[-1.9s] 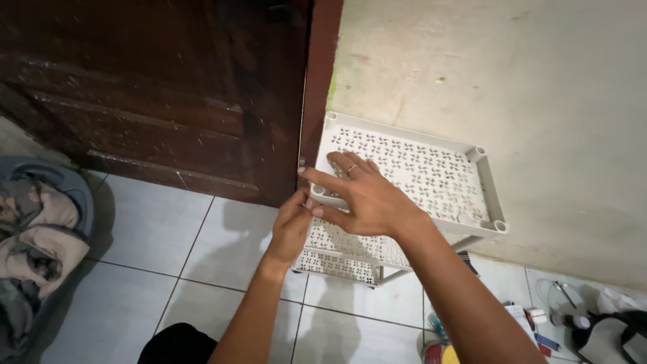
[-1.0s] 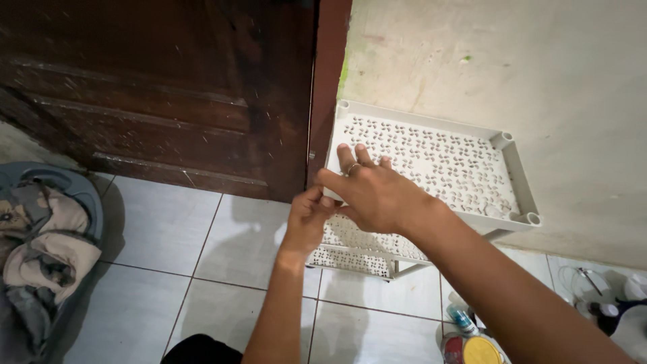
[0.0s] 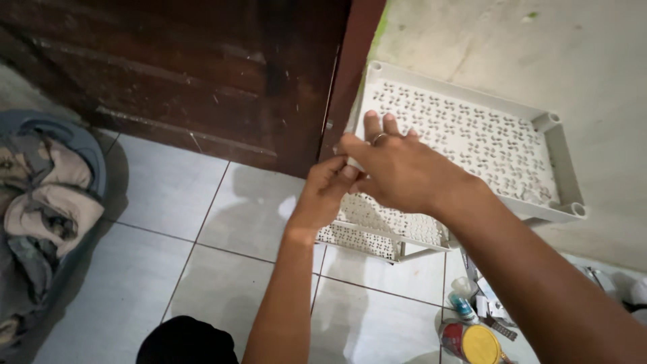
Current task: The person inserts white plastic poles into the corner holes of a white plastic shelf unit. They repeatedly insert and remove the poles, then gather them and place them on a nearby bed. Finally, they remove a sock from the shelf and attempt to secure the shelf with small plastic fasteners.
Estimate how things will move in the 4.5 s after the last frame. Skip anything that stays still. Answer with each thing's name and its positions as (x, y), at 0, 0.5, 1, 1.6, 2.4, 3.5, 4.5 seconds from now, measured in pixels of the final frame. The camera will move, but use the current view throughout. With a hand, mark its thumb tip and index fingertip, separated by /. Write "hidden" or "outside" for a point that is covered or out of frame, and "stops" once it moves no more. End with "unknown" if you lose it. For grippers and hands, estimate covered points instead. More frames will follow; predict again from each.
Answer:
white plastic tiered shelf unit: (455, 157) (453, 145) (452, 155) (443, 155) (464, 163) (463, 197) (417, 197)
left hand: (353, 166)/(367, 163) (345, 170)/(360, 162) (360, 171)/(369, 157) (349, 178)/(365, 175) (342, 164)/(352, 179) (376, 131)/(362, 112) (407, 101)/(403, 70)
right hand: (357, 189)/(352, 153) (352, 174)/(356, 153) (364, 192)/(362, 159) (354, 223)/(350, 164) (339, 208)/(333, 133) (543, 290)/(570, 265) (480, 337)/(509, 307)

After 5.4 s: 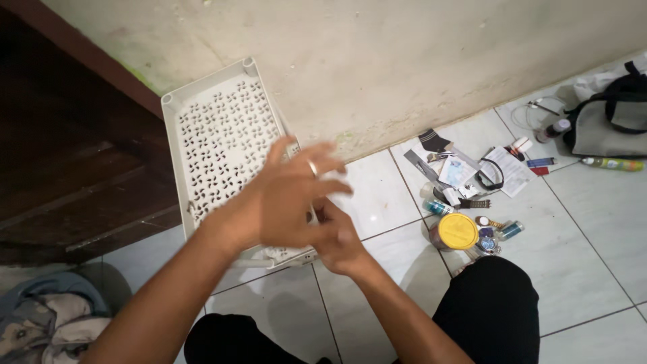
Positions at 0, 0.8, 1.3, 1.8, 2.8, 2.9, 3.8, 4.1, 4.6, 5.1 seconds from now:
white plastic tiered shelf unit: (238, 162) (227, 156) (226, 162) (227, 167) (227, 165) (228, 163) (215, 168) (205, 175) (181, 198) (170, 199)
left hand: (328, 230)/(338, 193) (296, 232)/(305, 215) (300, 238)/(306, 223) (299, 231)/(299, 234) (305, 241)/(301, 243) (306, 243)/(304, 244) (280, 225)/(292, 189) (293, 229)/(256, 202) (265, 256)/(226, 251) (249, 261)/(226, 260)
right hand: (299, 230)/(305, 220) (313, 224)/(306, 229) (309, 234)/(299, 234) (306, 229)/(294, 225) (308, 239)/(297, 228) (309, 240)/(300, 225) (297, 221)/(285, 211) (289, 246)/(271, 218) (277, 242)/(265, 210) (200, 225)/(215, 224)

